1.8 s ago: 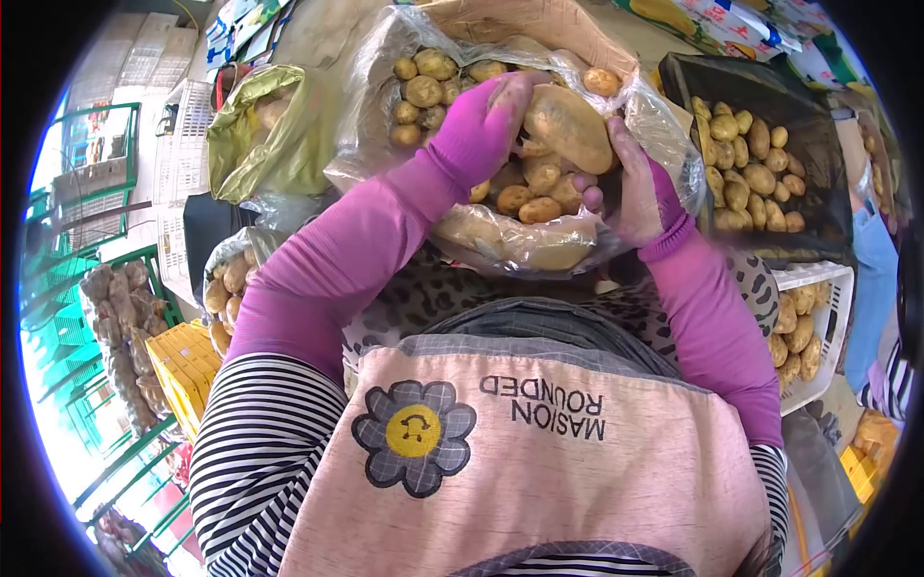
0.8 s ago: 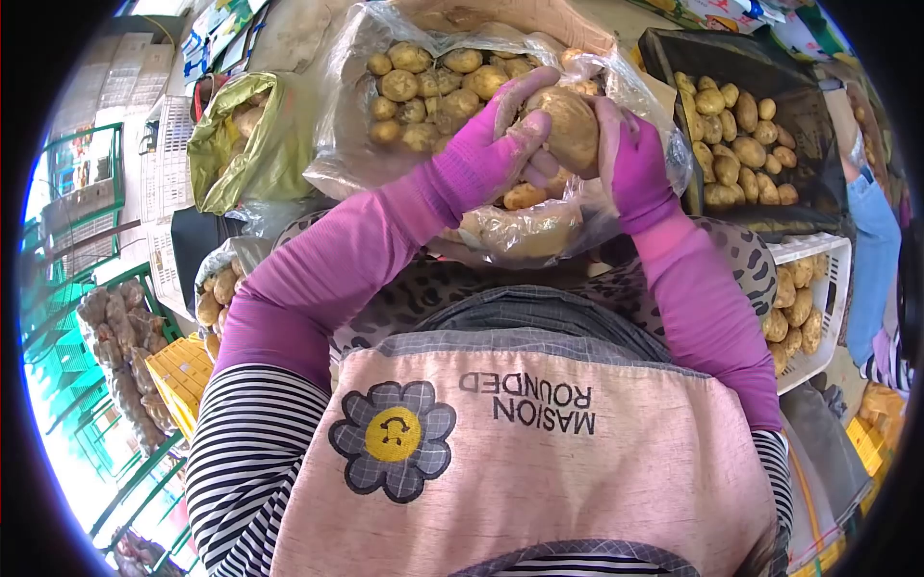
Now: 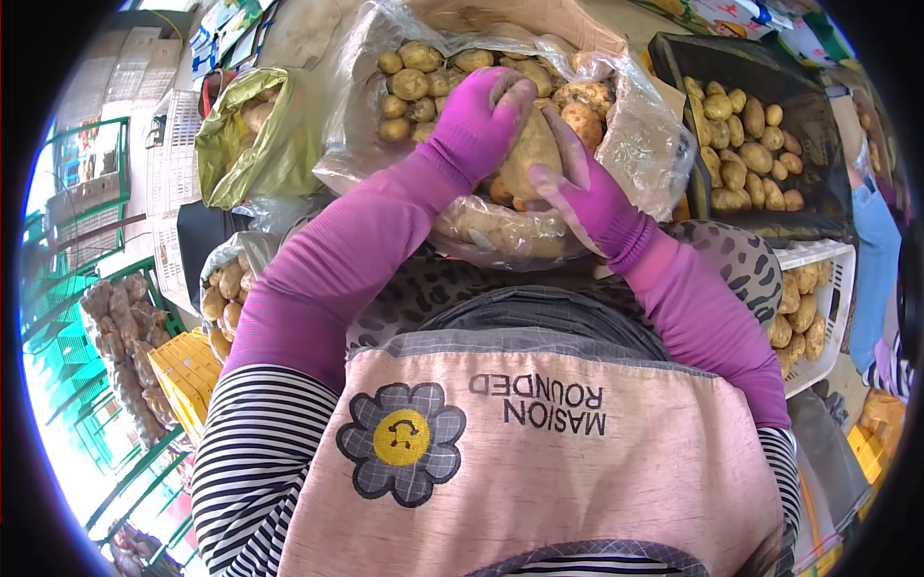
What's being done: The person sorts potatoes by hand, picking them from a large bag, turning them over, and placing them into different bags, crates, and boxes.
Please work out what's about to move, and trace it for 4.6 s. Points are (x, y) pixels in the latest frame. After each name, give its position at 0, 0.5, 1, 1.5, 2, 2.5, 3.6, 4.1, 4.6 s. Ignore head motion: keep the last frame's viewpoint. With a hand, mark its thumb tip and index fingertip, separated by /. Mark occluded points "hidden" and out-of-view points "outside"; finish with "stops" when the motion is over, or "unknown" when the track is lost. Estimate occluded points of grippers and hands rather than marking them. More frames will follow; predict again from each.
large oblong potato: (530, 153) (554, 112) (751, 120) hidden hidden hidden hidden hidden hidden
blemished yellow potato: hidden hidden hidden hidden (452, 92) (184, 224) hidden hidden hidden
plump yellow potato: hidden hidden hidden hidden hidden hidden (461, 157) (509, 126) (552, 118)
left hand: (523, 86)/(526, 71) (553, 113)/(524, 49) (425, 79)/(434, 68) (476, 162)/(481, 131) (451, 66)/(468, 77) (175, 224)/(178, 207) (464, 150)/(477, 146) (485, 145)/(519, 96) (516, 67)/(530, 109)
right hand: (540, 168)/(546, 117) (594, 136)/(572, 90) (779, 140)/(737, 108) (713, 82)/(671, 70) (683, 99)/(651, 85) (676, 103)/(655, 87) (673, 59)/(636, 45) (573, 149)/(576, 106) (588, 114)/(558, 106)

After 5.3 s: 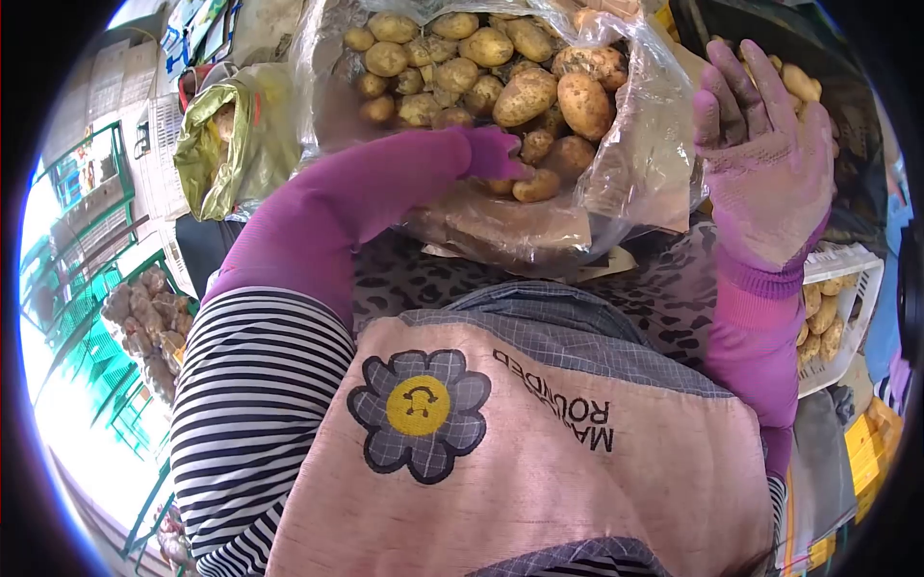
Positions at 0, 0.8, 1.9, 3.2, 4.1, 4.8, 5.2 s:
small oval potato: (536, 186) (536, 186) (489, 185) (189, 315) hidden hidden hidden
left hand: (530, 174)/(513, 145) (554, 163)/(536, 130) (525, 182)/(543, 153) (191, 328)/(184, 307) (224, 255)/(230, 235) (363, 123)/(367, 96) (388, 105)/(383, 98)
right hand: (821, 109)/(738, 52) (792, 102)/(720, 53) (707, 85)/(661, 49) (702, 86)/(664, 57) (703, 107)/(672, 73) (702, 91)/(656, 59) (672, 70)/(633, 54)

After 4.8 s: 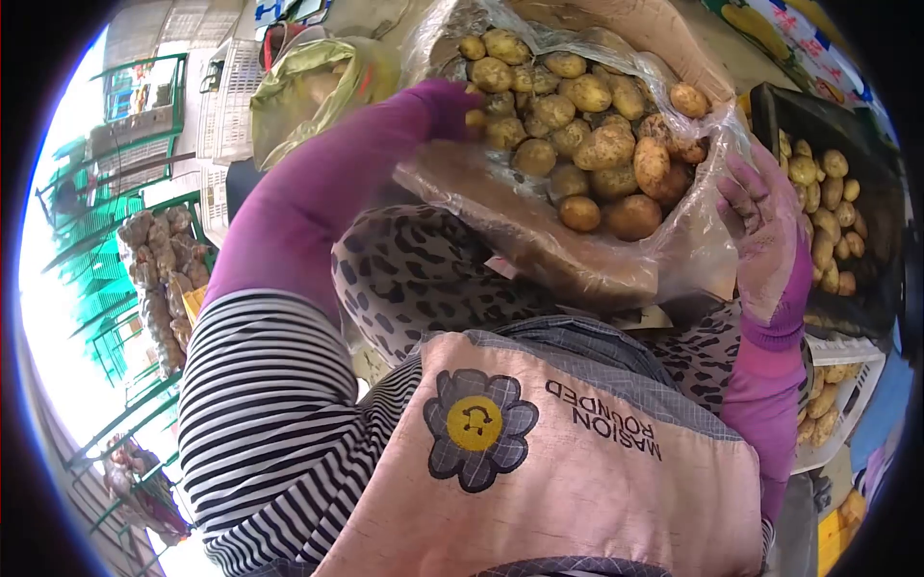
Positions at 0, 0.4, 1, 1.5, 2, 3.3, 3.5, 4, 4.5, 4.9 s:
smooth oval yellow potato: hidden hidden hidden (584, 103) (651, 167) (695, 224) (661, 262) (633, 286) (624, 270) (851, 254)
speckled oval potato: hidden hidden hidden (600, 153) (736, 203) (768, 237) (720, 224) (694, 243) (676, 223) (876, 230)
left hand: (467, 127)/(474, 103) (483, 118)/(477, 110) (471, 142)/(471, 133) (559, 102)/(609, 120) (613, 183)/(655, 139) (659, 187)/(648, 165) (693, 237)/(713, 133) (695, 235)/(725, 207) (672, 183)/(668, 157) (568, 122)/(583, 107)
right hand: (786, 187)/(753, 151) (767, 165)/(736, 142) (769, 174)/(738, 147) (681, 223)/(687, 160) (772, 221)/(723, 184) (723, 268)/(742, 180) (764, 233)/(696, 174) (739, 211)/(645, 198) (728, 220)/(651, 189) (877, 249)/(875, 227)

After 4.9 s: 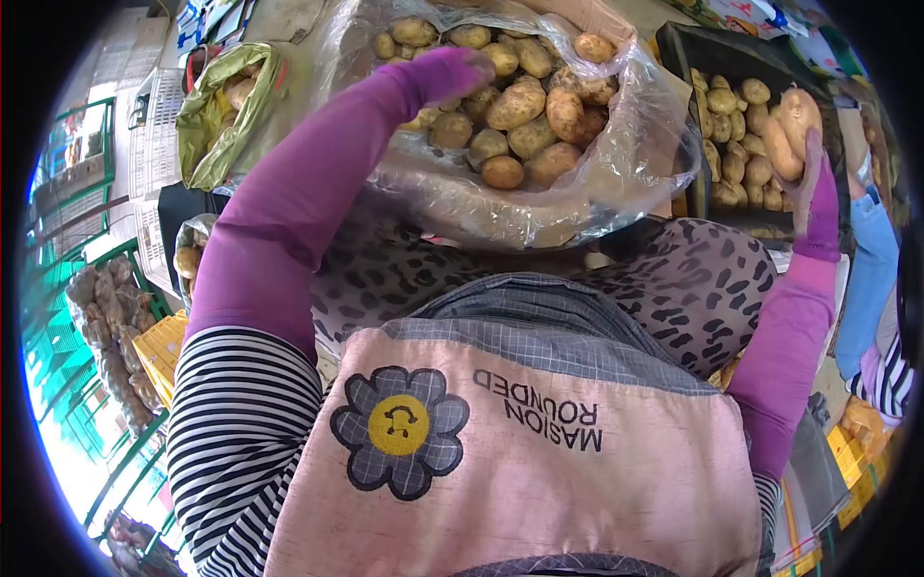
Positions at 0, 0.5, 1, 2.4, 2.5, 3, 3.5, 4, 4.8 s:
smooth golden potato: (502, 173) (506, 173) (599, 119) (207, 187) (155, 253) hidden hidden hidden hidden
long dirt-speckled potato: (515, 104) (515, 104) (515, 104) (515, 104) (515, 104) (515, 104) (532, 98) (646, 75) (764, 82)
left hand: (474, 82)/(487, 67) (521, 171)/(522, 166) (589, 90)/(600, 111) (171, 217)/(196, 153) (141, 270)/(136, 239) (176, 209)/(178, 187) (536, 118)/(530, 80) (654, 20)/(636, 30) (590, 111)/(603, 87)
right hand: (806, 132)/(801, 119) (679, 108)/(686, 75) (594, 157)/(605, 84) (542, 186)/(526, 163) (549, 181)/(533, 156) (649, 105)/(623, 67) (690, 62)/(656, 50) (695, 63)/(645, 45) (815, 106)/(761, 71)

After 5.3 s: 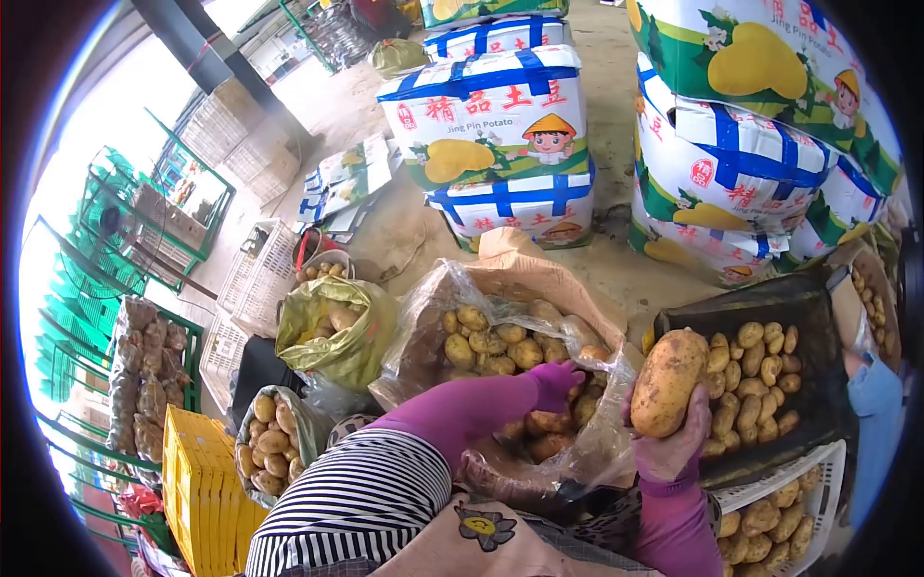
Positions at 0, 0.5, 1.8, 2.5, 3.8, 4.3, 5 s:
long dirt-speckled potato: (668, 382) (643, 381) hidden outside hidden hidden hidden
muddy lumpy potato: hidden hidden outside (796, 564) hidden hidden hidden
left hand: (563, 406)/(582, 378) (559, 399)/(573, 378) (596, 423)/(604, 401) (520, 398)/(525, 385) (508, 405)/(522, 386) (553, 415)/(563, 403) (532, 389)/(554, 375)
right hand: (713, 384)/(665, 363) (680, 379)/(644, 361) unknown

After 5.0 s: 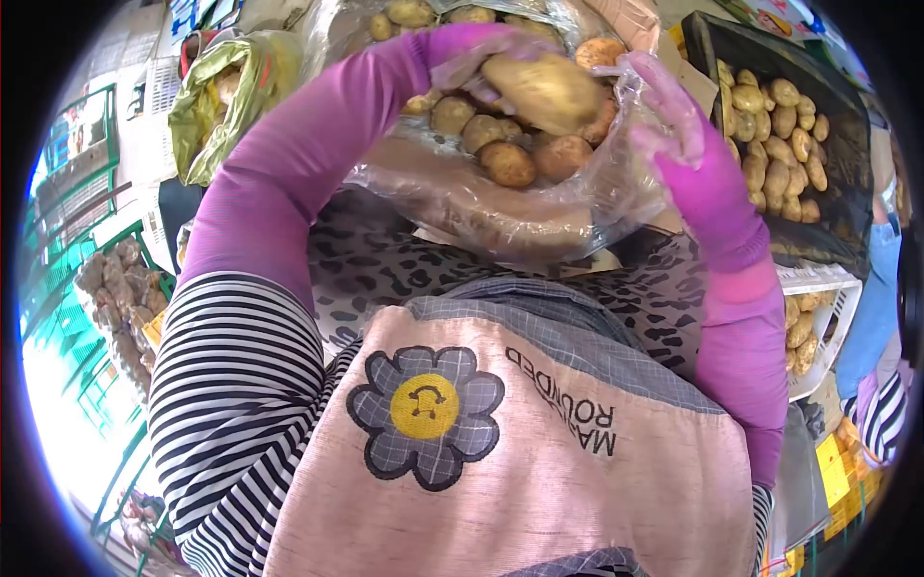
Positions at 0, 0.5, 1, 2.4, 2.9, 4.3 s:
very large brown potato: (546, 91) (711, 67) (739, 65) (832, 363) hidden hidden
large tan potato: (563, 156) (573, 155) (554, 85) (813, 373) hidden hidden
left hand: (536, 74)/(563, 56) (573, 177)/(566, 140) (553, 21)/(580, 56) (836, 213)/(828, 162) (557, 69)/(553, 56) outside
right hand: (637, 132)/(645, 61) (762, 86)/(731, 68) (794, 89)/(750, 53) (834, 380)/(833, 366) (800, 316)/(811, 312) (799, 97)/(799, 95)

